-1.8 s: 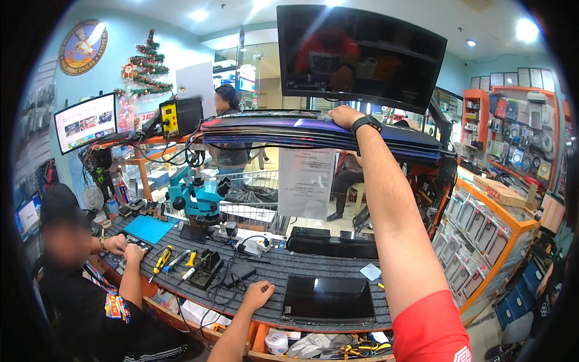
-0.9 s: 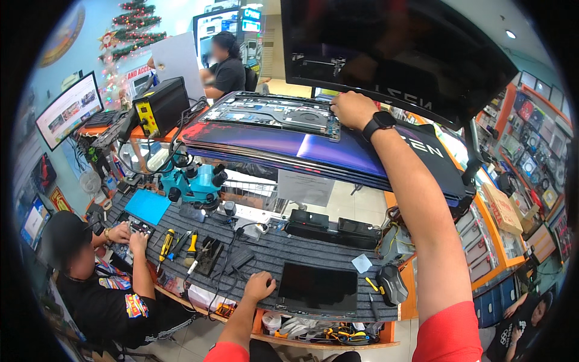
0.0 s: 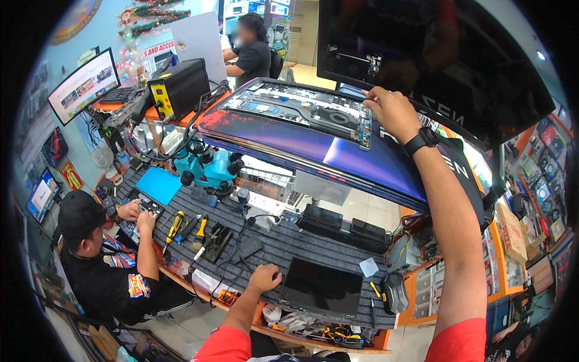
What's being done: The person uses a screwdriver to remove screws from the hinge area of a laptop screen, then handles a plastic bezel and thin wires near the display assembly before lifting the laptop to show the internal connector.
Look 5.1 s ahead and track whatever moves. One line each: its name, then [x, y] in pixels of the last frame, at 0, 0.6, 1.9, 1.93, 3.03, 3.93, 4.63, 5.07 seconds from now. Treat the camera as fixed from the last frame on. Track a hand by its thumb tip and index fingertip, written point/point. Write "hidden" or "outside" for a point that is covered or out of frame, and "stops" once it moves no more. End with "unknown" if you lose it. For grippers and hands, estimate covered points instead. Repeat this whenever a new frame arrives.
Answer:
long black plastic hinge cover strip: [309, 87] [319, 272] [346, 320] [345, 320] [302, 310] [320, 311] [322, 308] [316, 305]
left hand: [279, 275]/[274, 274] [278, 271]/[272, 270] [314, 347]/[315, 343] [315, 348]/[317, 343] [284, 332]/[287, 329] [286, 314]/[296, 305] [291, 310]/[299, 303] [287, 307]/[294, 300]
right hand: [367, 103]/[370, 100] [389, 295]/[393, 288] [332, 335]/[333, 324] [333, 334]/[333, 323] [328, 316]/[328, 312] [367, 309]/[368, 300] [379, 316]/[380, 313] [375, 318]/[375, 316]

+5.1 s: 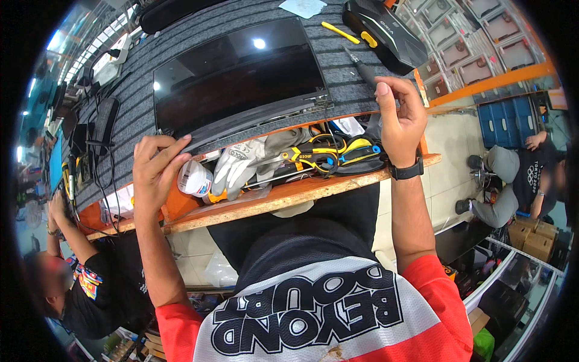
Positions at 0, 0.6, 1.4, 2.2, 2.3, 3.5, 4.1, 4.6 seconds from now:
long black plastic hinge cover strip: [253, 120] [245, 127] [263, 158] [262, 157] [261, 158] [260, 158] [238, 142] [244, 143]
thin black antenna wires: hidden [331, 138] [334, 147] [332, 152] [332, 152] [331, 134] [328, 129] [326, 126]
left hand: [186, 158]/[185, 137] [192, 164]/[191, 142] [196, 177]/[196, 158] [198, 181]/[190, 157] [197, 181]/[189, 156] [194, 176]/[185, 154] [180, 164]/[171, 148] [188, 166]/[181, 147]
right hand: [378, 87]/[376, 82] [339, 115]/[343, 107] [339, 145]/[345, 130] [336, 142]/[340, 108] [331, 143]/[333, 106] [327, 134]/[328, 107] [328, 137]/[336, 124] [328, 136]/[334, 126]

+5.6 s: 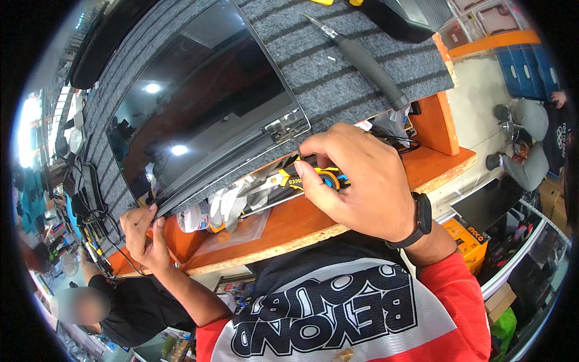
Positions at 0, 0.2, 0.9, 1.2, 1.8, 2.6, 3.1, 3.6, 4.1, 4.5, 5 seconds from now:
long black plastic hinge cover strip: [206, 175] [202, 175] [211, 173] [218, 172] [183, 197] [186, 189] [186, 189] [195, 190] [188, 181] [191, 175] [191, 172]
left hand: [163, 217]/[153, 208] [161, 218]/[152, 209] [172, 217]/[161, 206] [177, 213]/[165, 201] [187, 210]/[176, 195] [161, 221]/[150, 215] [158, 221]/[152, 216] [158, 222]/[150, 215] [148, 219]/[143, 209] [155, 220]/[150, 210] [162, 214]/[154, 208]
right hand: [305, 166]/[312, 154] [304, 169]/[310, 155] [309, 163]/[313, 151] [309, 165]/[319, 149] [208, 206]/[184, 193] [209, 186]/[178, 189] [213, 189]/[181, 197] [221, 188]/[187, 193] [215, 184]/[184, 190] [217, 182]/[189, 185] [217, 180]/[189, 184]

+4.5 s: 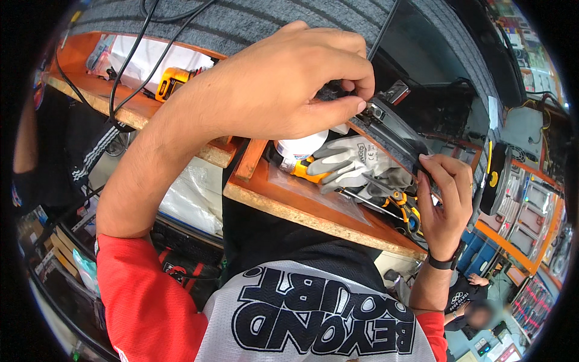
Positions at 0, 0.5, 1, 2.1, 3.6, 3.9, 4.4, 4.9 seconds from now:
long black plastic hinge cover strip: [404, 138] [406, 136] [407, 135] [403, 148] [395, 158] [400, 151] [403, 148] [404, 146]
left hand: [346, 109]/[354, 93] [350, 114]/[354, 97] [349, 114]/[352, 99] [342, 127]/[351, 104] [325, 125]/[336, 108] [329, 122]/[336, 105] [335, 120]/[341, 107] [335, 121]/[341, 108]
right hand: [425, 176]/[425, 158] [426, 176]/[427, 157] [428, 174]/[426, 153] [430, 186]/[437, 168] stops

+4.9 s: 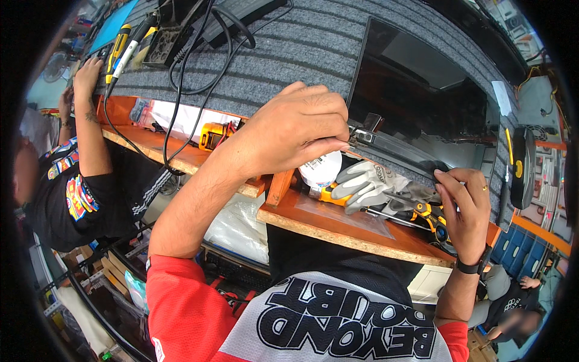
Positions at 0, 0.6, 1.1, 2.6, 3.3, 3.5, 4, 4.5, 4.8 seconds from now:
long black plastic hinge cover strip: [412, 158] [416, 155] [404, 143] [438, 178] [437, 183] [440, 177] [438, 175] [452, 175] [451, 179]
thin black antenna wires: hidden hidden hidden [475, 233] [483, 224] [485, 225] [485, 225] [485, 225] [488, 210]
left hand: [338, 151]/[338, 140] [343, 150]/[341, 123] [352, 141]/[349, 126] [417, 195]/[442, 184] [419, 201]/[448, 194] [428, 202]/[453, 191] [428, 193]/[445, 188] [439, 192]/[461, 190] [439, 189]/[461, 188]
right hand: [443, 189]/[441, 174] [448, 188]/[447, 172] [423, 169]/[417, 156] [498, 201]/[505, 195] [480, 217]/[487, 204] [499, 214]/[509, 207] [506, 218]/[516, 212] [468, 229]/[480, 218] [467, 227]/[482, 210]

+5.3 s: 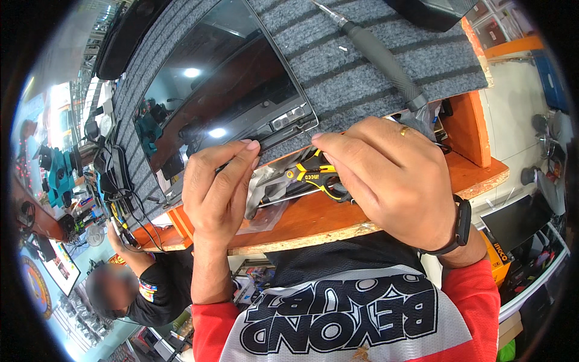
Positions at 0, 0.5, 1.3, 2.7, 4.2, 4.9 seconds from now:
long black plastic hinge cover strip: [222, 163] [221, 162] [227, 167] [227, 178] stops
thin black antenna wires: [311, 138] [310, 142] [291, 145] [315, 163] [268, 231] [326, 218]
left hand: [253, 160]/[253, 145] [253, 161]/[253, 148] [261, 163]/[258, 144] [272, 179]/[271, 163] [277, 193]/[279, 176] [276, 189]/[280, 172]
right hand: [344, 158]/[328, 140] [339, 156]/[330, 143] [325, 155]/[315, 141] [338, 151]/[322, 129] [273, 147]/[278, 144] [347, 142]/[309, 140]

